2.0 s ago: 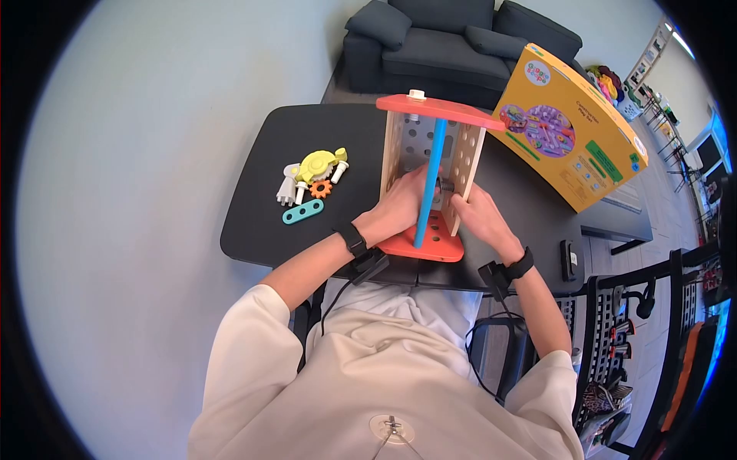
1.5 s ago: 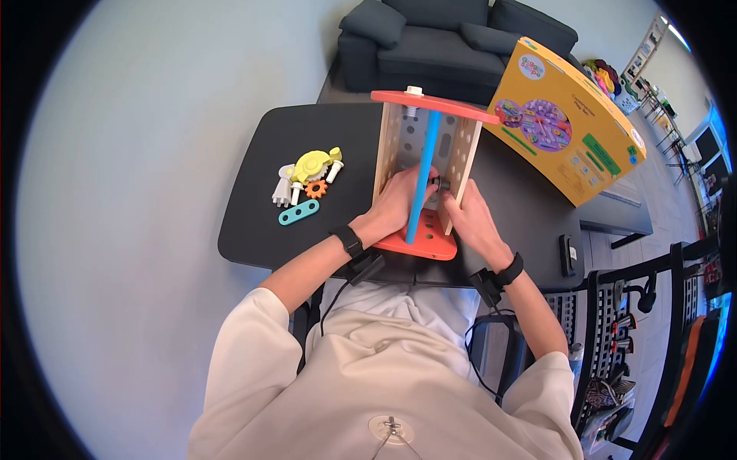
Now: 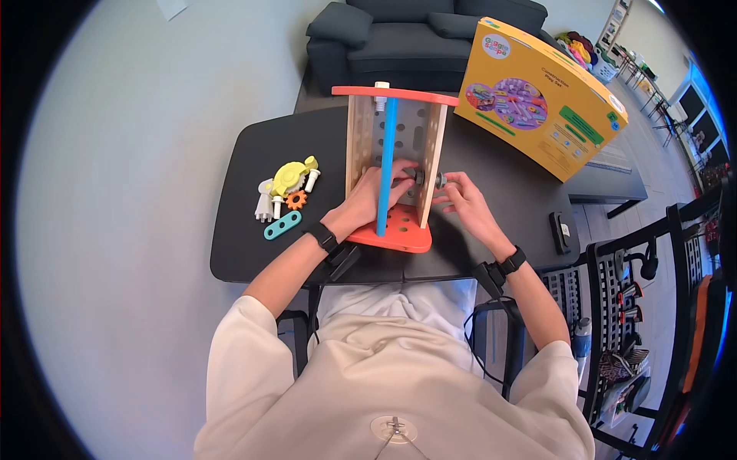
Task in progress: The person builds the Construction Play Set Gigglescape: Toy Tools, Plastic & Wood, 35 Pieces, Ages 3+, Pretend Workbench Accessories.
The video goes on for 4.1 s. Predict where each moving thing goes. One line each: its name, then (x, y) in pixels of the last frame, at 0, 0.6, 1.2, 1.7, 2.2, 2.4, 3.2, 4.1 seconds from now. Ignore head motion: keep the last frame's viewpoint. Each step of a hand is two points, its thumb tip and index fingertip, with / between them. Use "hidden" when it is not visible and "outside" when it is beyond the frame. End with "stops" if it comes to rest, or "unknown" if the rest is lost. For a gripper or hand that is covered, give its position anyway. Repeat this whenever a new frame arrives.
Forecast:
right hand: (449, 180)/(442, 175) (446, 175)/(439, 190) (448, 176)/(440, 176) (448, 181)/(440, 181) (447, 177)/(439, 189) stops

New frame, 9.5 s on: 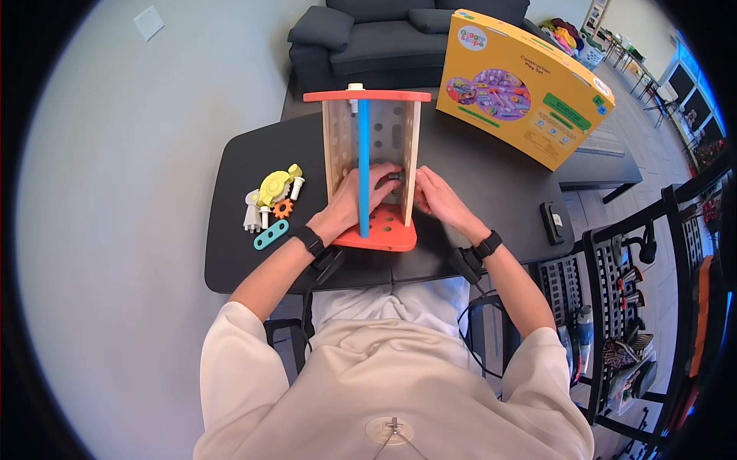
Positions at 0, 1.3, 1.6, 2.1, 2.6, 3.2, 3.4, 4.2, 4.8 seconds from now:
wooden toy toolbox with red ends: (372, 163) (369, 173) (361, 159) (383, 182) (379, 191) (373, 199) (370, 198) (365, 191) (365, 191)
left hand: (396, 181)/(396, 168) (378, 197)/(387, 173) (287, 182)/(319, 165) (313, 192)/(335, 187) (302, 193)/(331, 188) (266, 228)/(261, 216) (268, 233)/(266, 222) (272, 229)/(266, 226) (281, 224)/(274, 210)
right hand: (417, 167)/(416, 185) (389, 205)/(401, 164) (395, 193)/(417, 141) (414, 206)/(400, 177) (415, 218)/(394, 191) (405, 233)/(391, 212) (404, 230)/(389, 210) (394, 227)/(380, 199) (394, 227)/(380, 199)

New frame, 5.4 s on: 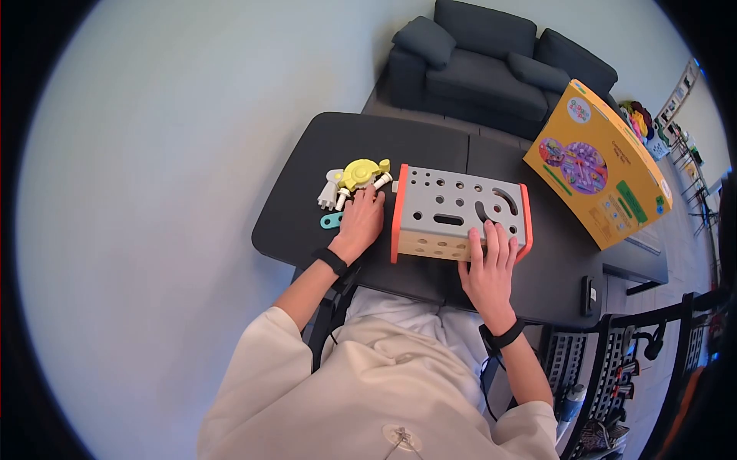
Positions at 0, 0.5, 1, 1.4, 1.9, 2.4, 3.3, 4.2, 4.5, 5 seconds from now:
orange toy gear: hidden hidden hidden hidden (365, 208) (391, 226) (457, 270) (449, 266) (447, 265) (439, 263)
white toy bolt: (382, 181) (386, 178) (386, 183) (385, 186) (368, 178) (445, 256) (455, 286) (439, 258) stops
left hand: (377, 208)/(379, 192) (380, 196)/(384, 182) (383, 190)/(383, 184) (382, 189)/(377, 182) (369, 190)/(367, 181) (423, 249)/(434, 236) (444, 272)/(457, 253) (440, 286)/(452, 288) (434, 269)/(439, 253) (436, 270)/(434, 255)
right hand: (468, 254)/(472, 226) (468, 255)/(472, 226) (468, 255)/(472, 226) (468, 254)/(472, 226) (456, 262)/(474, 225) (436, 282)/(455, 240) (438, 293)/(458, 272) (437, 281)/(452, 270) (435, 273)/(459, 268) (435, 276)/(453, 263)

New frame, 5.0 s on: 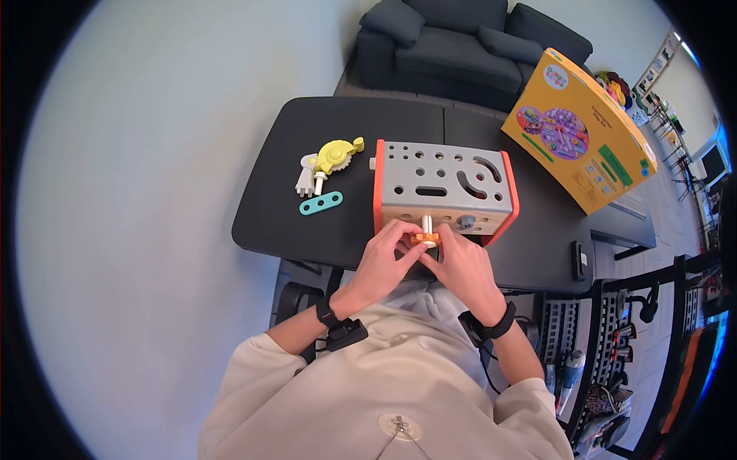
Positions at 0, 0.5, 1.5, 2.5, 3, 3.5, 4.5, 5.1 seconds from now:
orange toy gear: (425, 238) (427, 235) (426, 224) (427, 212) (430, 206) (430, 206) (430, 206) hidden
white toy bolt: (427, 231) (427, 230) (426, 227) (427, 219) (431, 214) (430, 215) (433, 216) hidden
white toy bolt: (319, 183) (319, 183) (319, 183) (319, 183) (319, 183) (320, 181) (406, 174) (503, 178)
left hand: (422, 245)/(419, 230) (421, 240)/(415, 224) (419, 235)/(415, 220) (416, 219)/(409, 208) (348, 203)/(332, 177) (332, 202)/(330, 186) (394, 176)/(378, 174) (501, 174)/(494, 160)
right hand: (422, 252)/(439, 236) (437, 242)/(461, 193) (432, 232)/(454, 178) (433, 221)/(456, 174) (437, 216)/(460, 169) (436, 216)/(460, 170) (472, 196)/(470, 174) (516, 182)/(508, 172)

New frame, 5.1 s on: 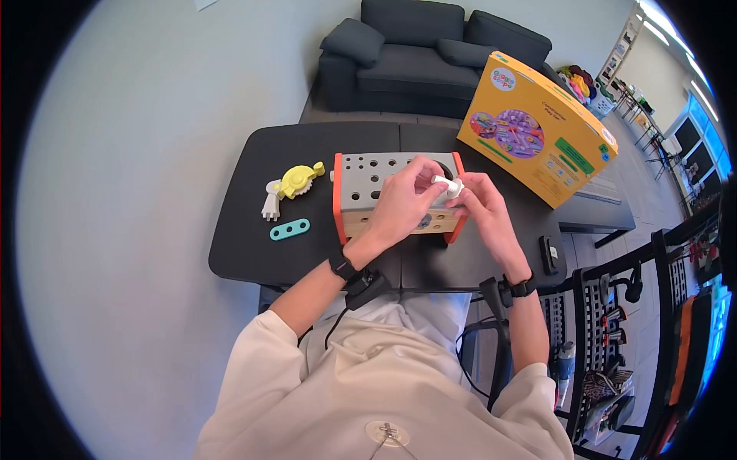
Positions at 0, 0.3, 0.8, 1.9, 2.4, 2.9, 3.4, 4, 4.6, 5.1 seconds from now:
white toy bolt: (448, 185) (460, 176) (451, 184) (450, 180) (449, 183) stops
left hand: (445, 182)/(438, 170) (444, 184)/(450, 169) (435, 176)/(448, 162) (455, 191)/(452, 146) (457, 192)/(452, 140) (460, 195)/(453, 136) (445, 191)/(449, 136) (443, 190)/(450, 134) (438, 187)/(445, 128) (461, 194)/(447, 131)
right hand: (462, 187)/(455, 178) (475, 173)/(470, 163) (468, 182)/(459, 172) (459, 175)/(466, 167) (456, 177)/(474, 176) (450, 173)/(473, 177) (452, 182)/(458, 171) (465, 187)/(454, 181) (465, 189)/(452, 175) (465, 181)/(468, 176)

